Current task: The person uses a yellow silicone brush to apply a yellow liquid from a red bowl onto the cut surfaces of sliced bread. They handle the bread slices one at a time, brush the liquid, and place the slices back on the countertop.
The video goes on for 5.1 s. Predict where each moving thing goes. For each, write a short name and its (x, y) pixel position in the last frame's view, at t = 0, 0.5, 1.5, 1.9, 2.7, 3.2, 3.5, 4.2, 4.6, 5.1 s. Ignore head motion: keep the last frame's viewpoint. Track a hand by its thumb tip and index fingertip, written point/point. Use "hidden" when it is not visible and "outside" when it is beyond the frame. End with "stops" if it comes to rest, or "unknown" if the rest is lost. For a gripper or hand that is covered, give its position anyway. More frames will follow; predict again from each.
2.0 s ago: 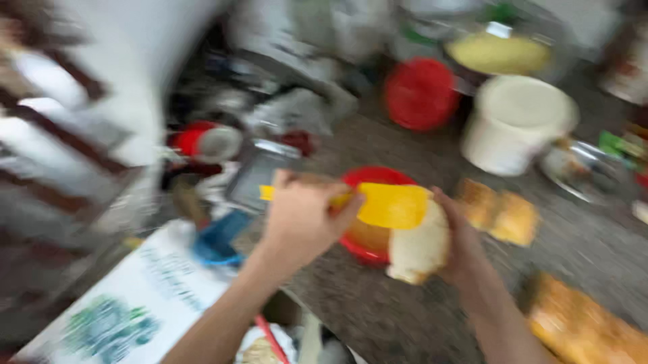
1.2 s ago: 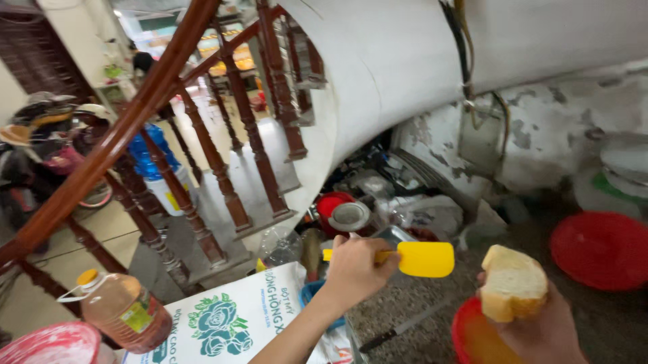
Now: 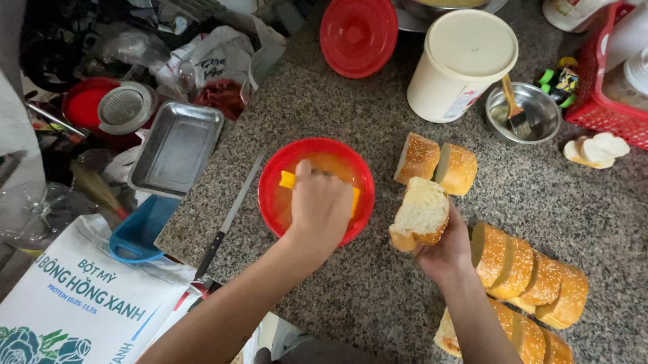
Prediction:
yellow silicone spatula: (329, 192) (327, 196) (331, 198) (349, 200) (401, 220) (410, 227) (406, 212) (375, 187) (360, 215) (354, 223)
sesame bread slice: (420, 214) (422, 219) (413, 221) (410, 218) (401, 258) (407, 264) (399, 256) (412, 242) (434, 242) (430, 240)
left hand: (332, 198)/(329, 206) (323, 189)/(315, 190) (325, 192)/(316, 198) (335, 212)/(332, 202) (395, 216)/(376, 210) (408, 234)/(391, 223) (408, 224)/(392, 211) (370, 192)/(359, 182) (333, 215)/(351, 202) (354, 223)/(339, 216)
right hand: (450, 199)/(422, 188) (451, 202)/(420, 192) (444, 201)/(416, 194) (443, 199)/(413, 189) (412, 207)/(372, 221) (420, 206)/(380, 217) (411, 209)/(374, 221) (435, 201)/(392, 210) (451, 205)/(415, 201) (467, 208)/(427, 198)

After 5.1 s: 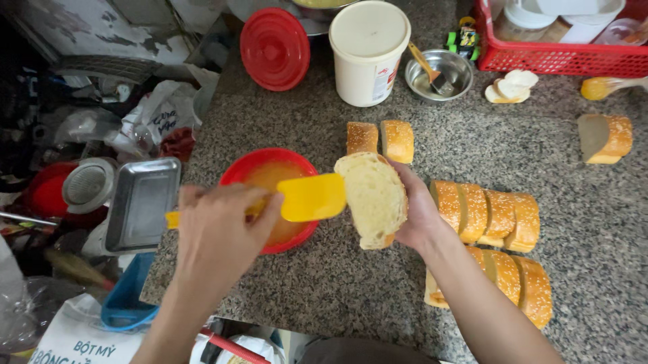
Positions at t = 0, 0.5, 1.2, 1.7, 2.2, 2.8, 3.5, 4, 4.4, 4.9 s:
yellow silicone spatula: (283, 201) (324, 200) (348, 196) (483, 211) (500, 207) (511, 171) (493, 144) (460, 142) (321, 174) (237, 204)
sesame bread slice: (374, 199) (403, 208) (451, 253) (600, 241) (547, 225) (550, 220) stops
sesame bread slice: (604, 140) (604, 140) (604, 140) (604, 140) (604, 140) (604, 140) (582, 113) (565, 99) (468, 148) (375, 201)
left hand: (281, 201)/(271, 199) (313, 196)/(302, 196) (345, 195)/(332, 195) (482, 210)/(465, 206) (502, 209)/(484, 205) (518, 181)/(499, 168) (500, 152)/(482, 141) (465, 155)/(448, 142) (325, 190)/(311, 174) (229, 205)/(224, 211)
right hand: (392, 160)/(359, 163) (425, 175)/(391, 170) (490, 228)/(443, 214) outside/(622, 217) (578, 198)/(578, 199) (640, 152)/outside (579, 116)/(636, 91) (594, 95)/(626, 79) (527, 114)/(479, 116) (389, 178)/(358, 179)

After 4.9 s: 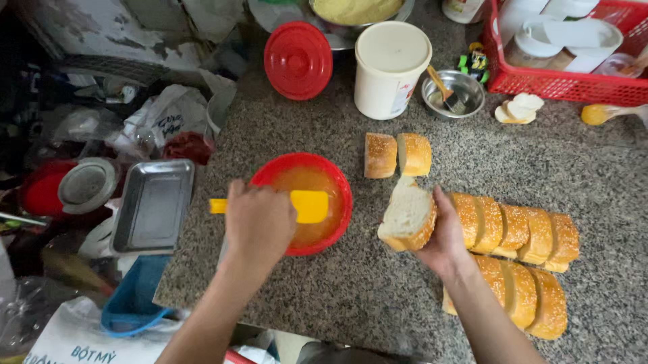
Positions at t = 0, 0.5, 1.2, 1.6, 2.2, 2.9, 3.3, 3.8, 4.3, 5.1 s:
yellow silicone spatula: (293, 206) (302, 198) (299, 194) (335, 176) (340, 188) (322, 176) (315, 161) (320, 182) (299, 184) (319, 198)
sesame bread slice: (408, 215) (395, 222) (390, 213) (376, 213) (378, 229) (388, 230) (392, 228) (400, 233) (413, 213) (403, 211)
left hand: (286, 206)/(279, 213) (310, 199)/(308, 206) (292, 186)/(288, 188) (320, 194)/(323, 171) (330, 187)/(321, 178) (318, 180)/(305, 175) (315, 167)/(303, 164) (319, 178)/(306, 177) (291, 183)/(283, 188) (311, 192)/(302, 199)
right hand: (436, 191)/(402, 191) (413, 197)/(387, 195) (414, 188)/(387, 186) (403, 180)/(374, 176) (395, 181)/(369, 181) (404, 181)/(380, 182) (405, 183)/(377, 184) (413, 186)/(387, 186) (434, 184)/(405, 183) (427, 194)/(395, 193)

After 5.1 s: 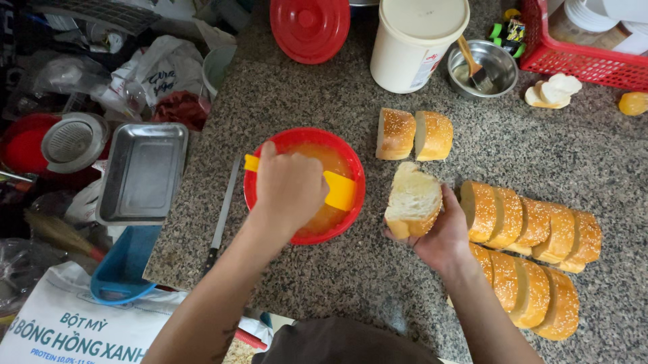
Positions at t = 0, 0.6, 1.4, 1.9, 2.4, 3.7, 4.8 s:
yellow silicone spatula: (325, 186) (320, 185) (359, 186) (374, 199) (390, 180) (375, 196) (366, 218)
sesame bread slice: (414, 201) (411, 202) (401, 180) (385, 217) (385, 228) (414, 212) (419, 216)
left hand: (317, 179)/(306, 186) (312, 181)/(305, 192) (335, 208)/(345, 182) (364, 196)/(353, 184) (390, 197)/(372, 180) (353, 213)/(366, 189) (355, 213)/(344, 204)
right hand: (445, 187)/(409, 182) (439, 185)/(409, 177) (437, 158)/(404, 148) (391, 166)/(358, 185) (394, 176)/(358, 196) (431, 170)/(393, 176) (449, 174)/(410, 164)

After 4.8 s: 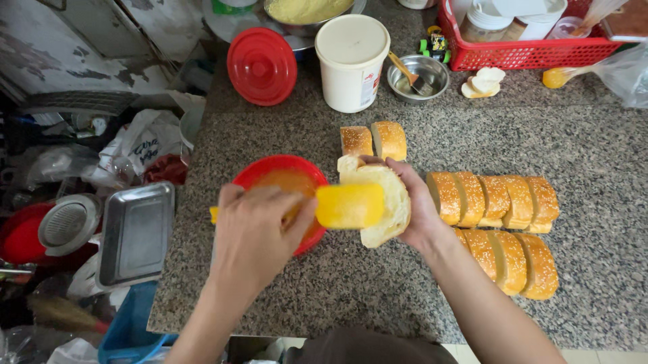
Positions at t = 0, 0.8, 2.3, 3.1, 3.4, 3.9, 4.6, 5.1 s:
yellow silicone spatula: (319, 206) (457, 222) (551, 214) (252, 218) (268, 217) (278, 199) (273, 204) (272, 183)
sesame bread slice: (379, 202) (577, 201) outside (422, 200) (397, 210) (379, 212) (374, 207) (362, 201)
left hand: (308, 203)/(299, 199) (456, 221)/(440, 222) (556, 213)/(535, 209) (247, 221)/(238, 223) (261, 216)/(253, 225) (276, 190)/(276, 199) (267, 198)/(265, 206) (262, 185)/(256, 181)
right hand: (392, 159)/(360, 160) (626, 172)/(583, 168) outside (446, 167)/(413, 172) (420, 183)/(390, 184) (395, 182)/(371, 184) (397, 183)/(372, 182) (384, 172)/(357, 173)

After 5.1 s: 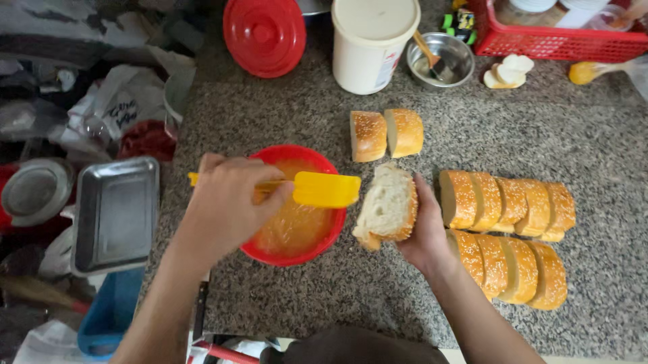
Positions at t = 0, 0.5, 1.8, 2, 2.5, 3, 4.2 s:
yellow silicone spatula: (297, 188) (340, 197) (316, 194) (312, 184) (300, 202) (302, 204) (341, 209)
sesame bread slice: (388, 206) (385, 212) (404, 217) (403, 214) (406, 214) (403, 213) (386, 200)
left hand: (286, 191)/(278, 184) (321, 216)/(325, 190) (320, 198)/(307, 193) (310, 184)/(296, 182) (297, 200)/(296, 212) (294, 197)/(283, 209) (319, 232)/(327, 207)
right hand: (417, 177)/(384, 174) (413, 178)/(380, 174) (430, 174)/(389, 177) (428, 173)/(387, 176) (431, 189)/(400, 185) (428, 192)/(392, 186) (417, 174)/(383, 169)

